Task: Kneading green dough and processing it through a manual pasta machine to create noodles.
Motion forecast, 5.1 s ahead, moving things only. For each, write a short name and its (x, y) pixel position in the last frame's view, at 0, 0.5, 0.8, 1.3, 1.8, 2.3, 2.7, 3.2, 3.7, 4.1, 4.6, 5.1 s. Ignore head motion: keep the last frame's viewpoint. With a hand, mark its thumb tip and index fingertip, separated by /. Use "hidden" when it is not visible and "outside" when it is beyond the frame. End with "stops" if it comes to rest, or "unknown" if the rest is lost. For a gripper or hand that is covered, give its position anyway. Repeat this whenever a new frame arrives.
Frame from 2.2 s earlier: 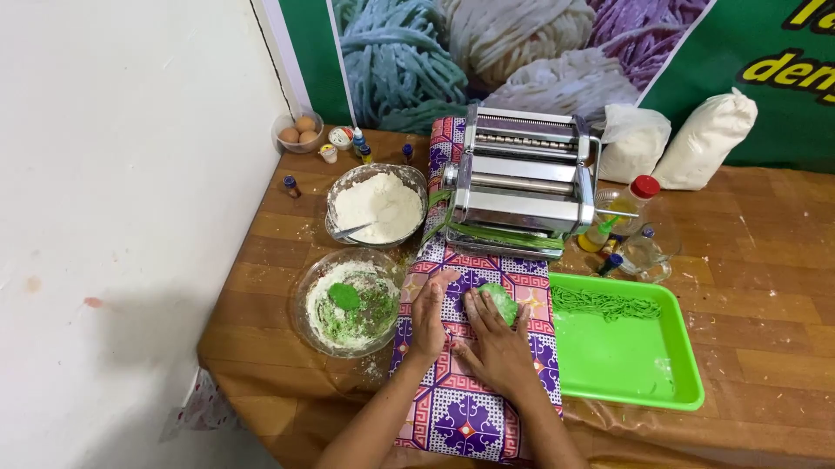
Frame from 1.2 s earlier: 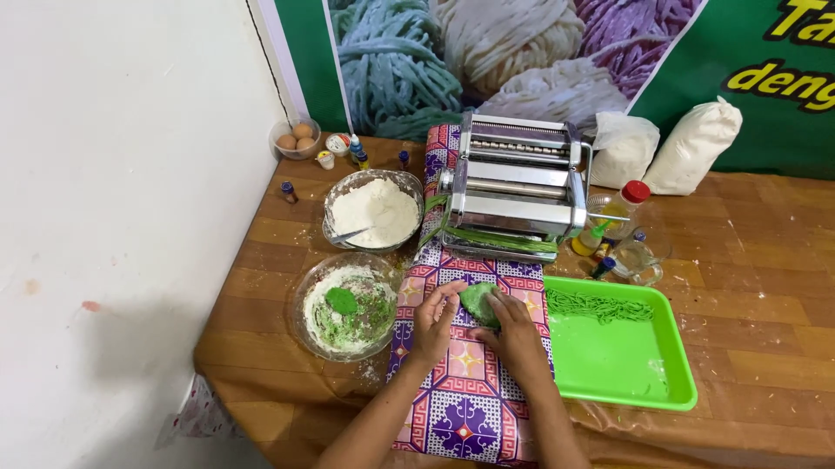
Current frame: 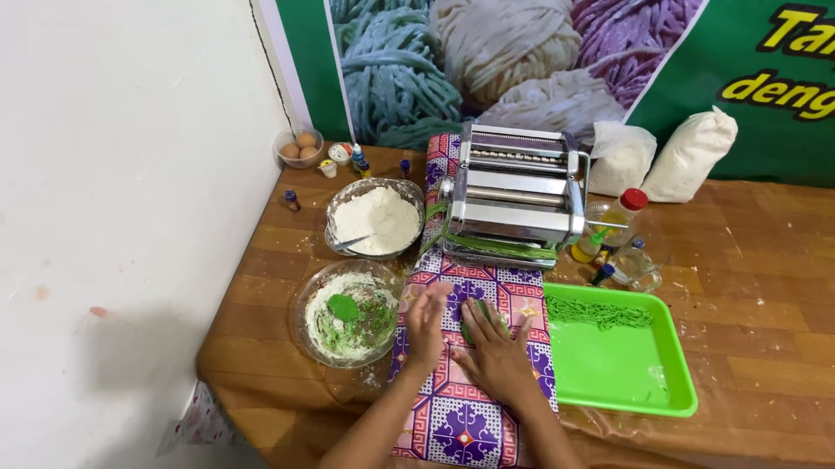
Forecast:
metal pasta machine crank handle: (586, 197) (586, 197) (586, 197) (592, 181) (609, 231) (606, 245) (599, 240) (603, 240) (595, 244) (596, 244) (619, 256) (619, 256)
left hand: (439, 294)/(446, 282) (454, 192)/(438, 167) (468, 184)/(457, 160) (470, 190)/(460, 164) (469, 190)/(460, 164) (467, 190)/(461, 172) (467, 190)/(461, 172) (466, 190)/(461, 172) (463, 191)/(459, 172) (460, 189)/(458, 170) (445, 178)/(448, 177) (451, 176)/(445, 178)
right hand: (452, 351)/(466, 302) (554, 292)/(539, 291) (611, 191)/(612, 182) (584, 186)/(578, 182) (600, 234)/(599, 221) (593, 246)/(593, 232) (588, 237)/(587, 227) (596, 242)/(593, 231) (590, 242)/(583, 235) (586, 238)/(584, 228) (595, 219)/(596, 214) (557, 193)/(564, 221)

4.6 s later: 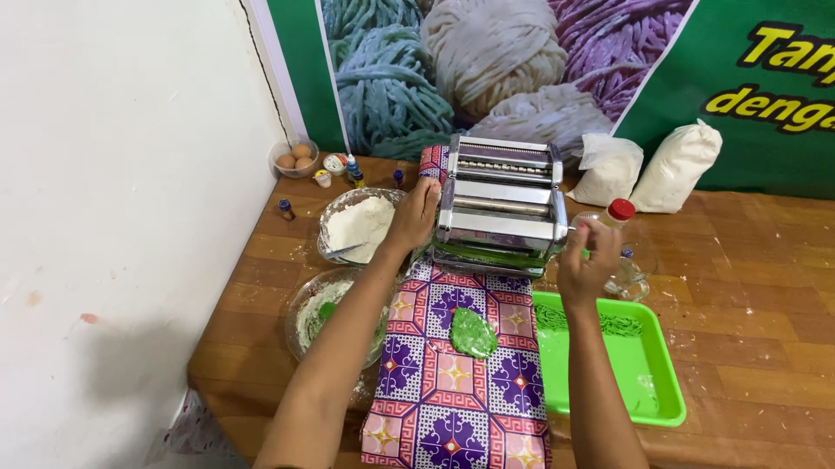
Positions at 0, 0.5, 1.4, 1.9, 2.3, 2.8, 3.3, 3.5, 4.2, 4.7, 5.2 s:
left hand: (435, 186)/(439, 186) (441, 185)/(436, 187) (434, 179)/(435, 192) (439, 179)/(438, 199) (440, 182)/(439, 202) (440, 182)/(440, 187) (434, 180)/(437, 196) (436, 179)/(438, 198) (436, 179)/(437, 194) (433, 177)/(434, 205) (434, 195)/(442, 183)
right hand: (581, 226)/(581, 221) (543, 201)/(550, 228) (555, 203)/(557, 228) stops

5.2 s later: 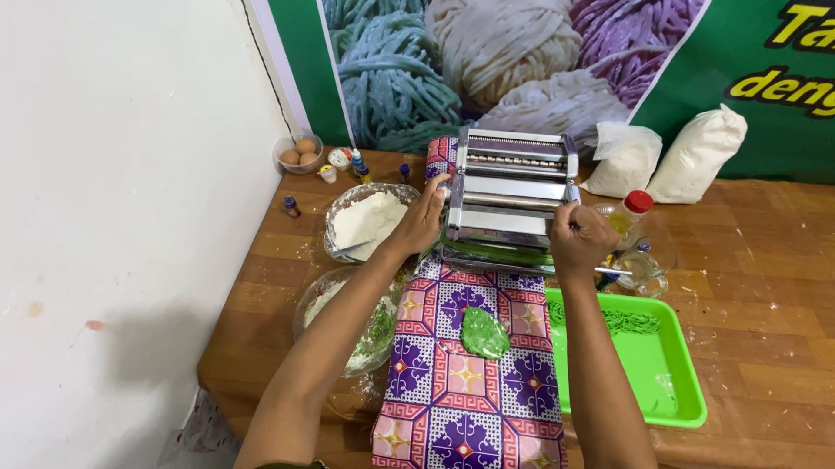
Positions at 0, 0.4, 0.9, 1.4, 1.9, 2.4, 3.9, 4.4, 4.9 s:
flattened green dough piece: (484, 334) (484, 334) (484, 334) (480, 338) (478, 306) (474, 313) (479, 296) (477, 289) (480, 301)
left hand: (441, 192)/(448, 180) (439, 193)/(444, 181) (470, 295)/(464, 275) (481, 326)/(473, 311) (470, 284)/(479, 288) (471, 284)/(479, 293) (455, 282)/(480, 276) (464, 285)/(473, 276) (473, 293)/(480, 291)
right hand: (573, 202)/(572, 231) (573, 202)/(573, 230) (571, 201)/(569, 230) (508, 280)/(503, 272) (483, 311)/(476, 307) (481, 304)/(471, 312) (482, 305)/(477, 290) (506, 285)/(486, 289) (486, 299)/(500, 283)

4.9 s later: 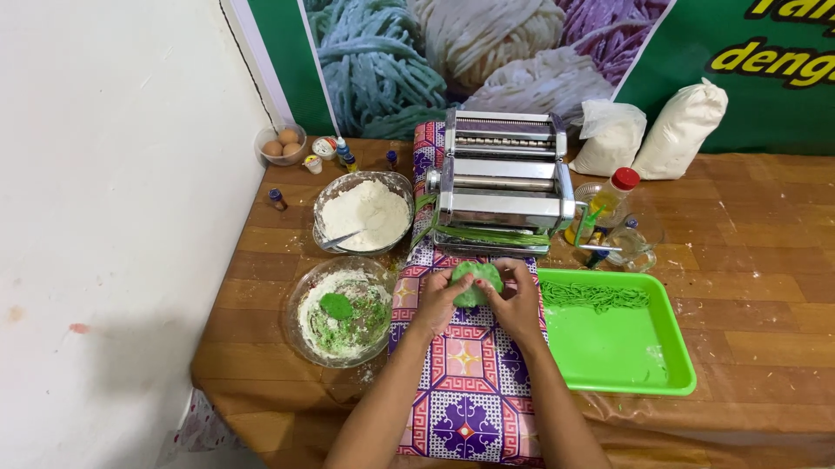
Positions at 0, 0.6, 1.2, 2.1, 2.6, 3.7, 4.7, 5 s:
flattened green dough piece: (475, 284) (478, 288) (480, 288) (479, 300) (479, 300) (492, 293) (483, 285) (486, 288)
left hand: (467, 278)/(474, 275) (485, 285)/(474, 270) (489, 292)/(484, 274) (483, 291)/(486, 290) (484, 288)/(488, 286) (479, 282)/(483, 288) (481, 285)/(481, 283) (482, 286)/(482, 293)
right hand: (481, 283)/(494, 266) (498, 273)/(488, 275) (497, 271)/(489, 273) (490, 281)/(479, 275) (497, 281)/(477, 273) (502, 274)/(496, 275) (499, 274)/(490, 279) (497, 277)/(488, 277)

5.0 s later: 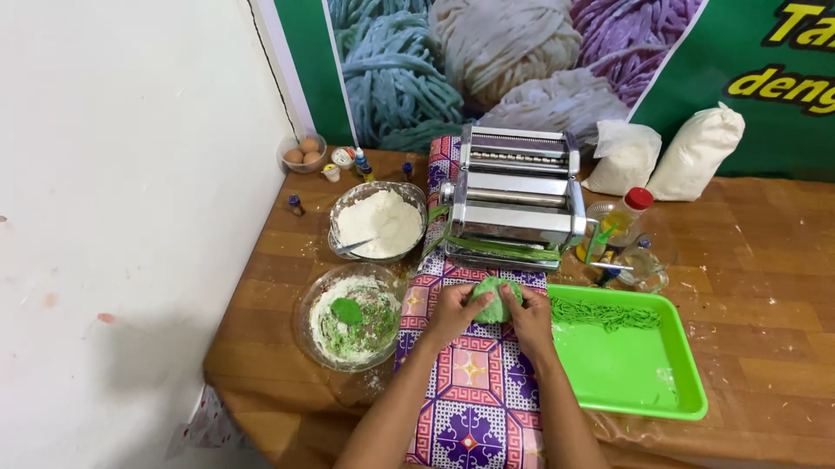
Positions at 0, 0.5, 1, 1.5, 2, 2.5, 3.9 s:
flattened green dough piece: (494, 300) (486, 294) (496, 289) (510, 225) (524, 193) stops
metal pasta machine crank handle: (590, 249) (590, 249) (590, 249) (590, 249) (590, 249) (590, 249) (604, 268)
left hand: (491, 297)/(490, 304) (475, 284)/(484, 293) (496, 295)/(495, 280) (499, 232)/(504, 214) (511, 196)/(522, 179) (516, 198)/(524, 183) (516, 204)/(522, 190)
right hand: (505, 289)/(496, 288) (502, 307)/(490, 273) (496, 299)/(495, 286) (500, 290)/(504, 269) (498, 289)/(501, 273) (547, 279)/(536, 290) (617, 302)/(614, 294)

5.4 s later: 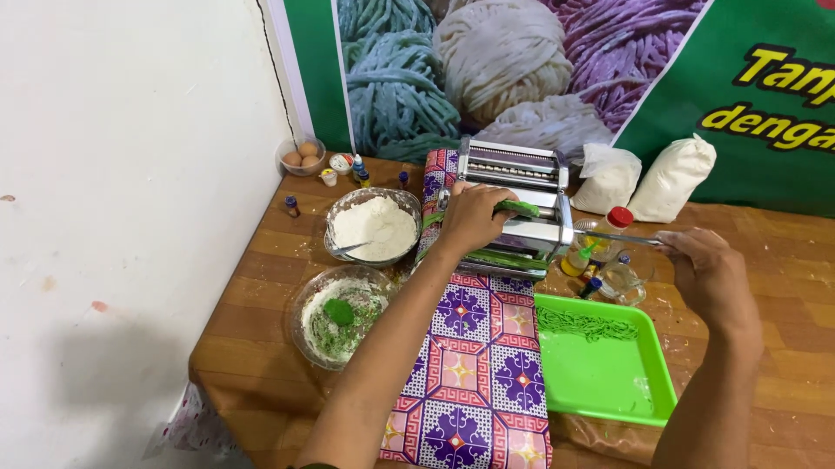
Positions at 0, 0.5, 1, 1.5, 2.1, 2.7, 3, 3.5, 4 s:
metal pasta machine crank handle: (624, 238) (621, 241) (616, 236) (617, 221) (614, 204) (617, 194) (607, 189) (595, 197) (584, 220)
right hand: (671, 248)/(661, 234) (631, 247)/(645, 250) (620, 218)/(640, 234) (619, 200)/(637, 206) (617, 177)/(629, 175) (609, 204)/(660, 156) (599, 200)/(633, 148) (580, 203)/(605, 164) (591, 207)/(583, 203)

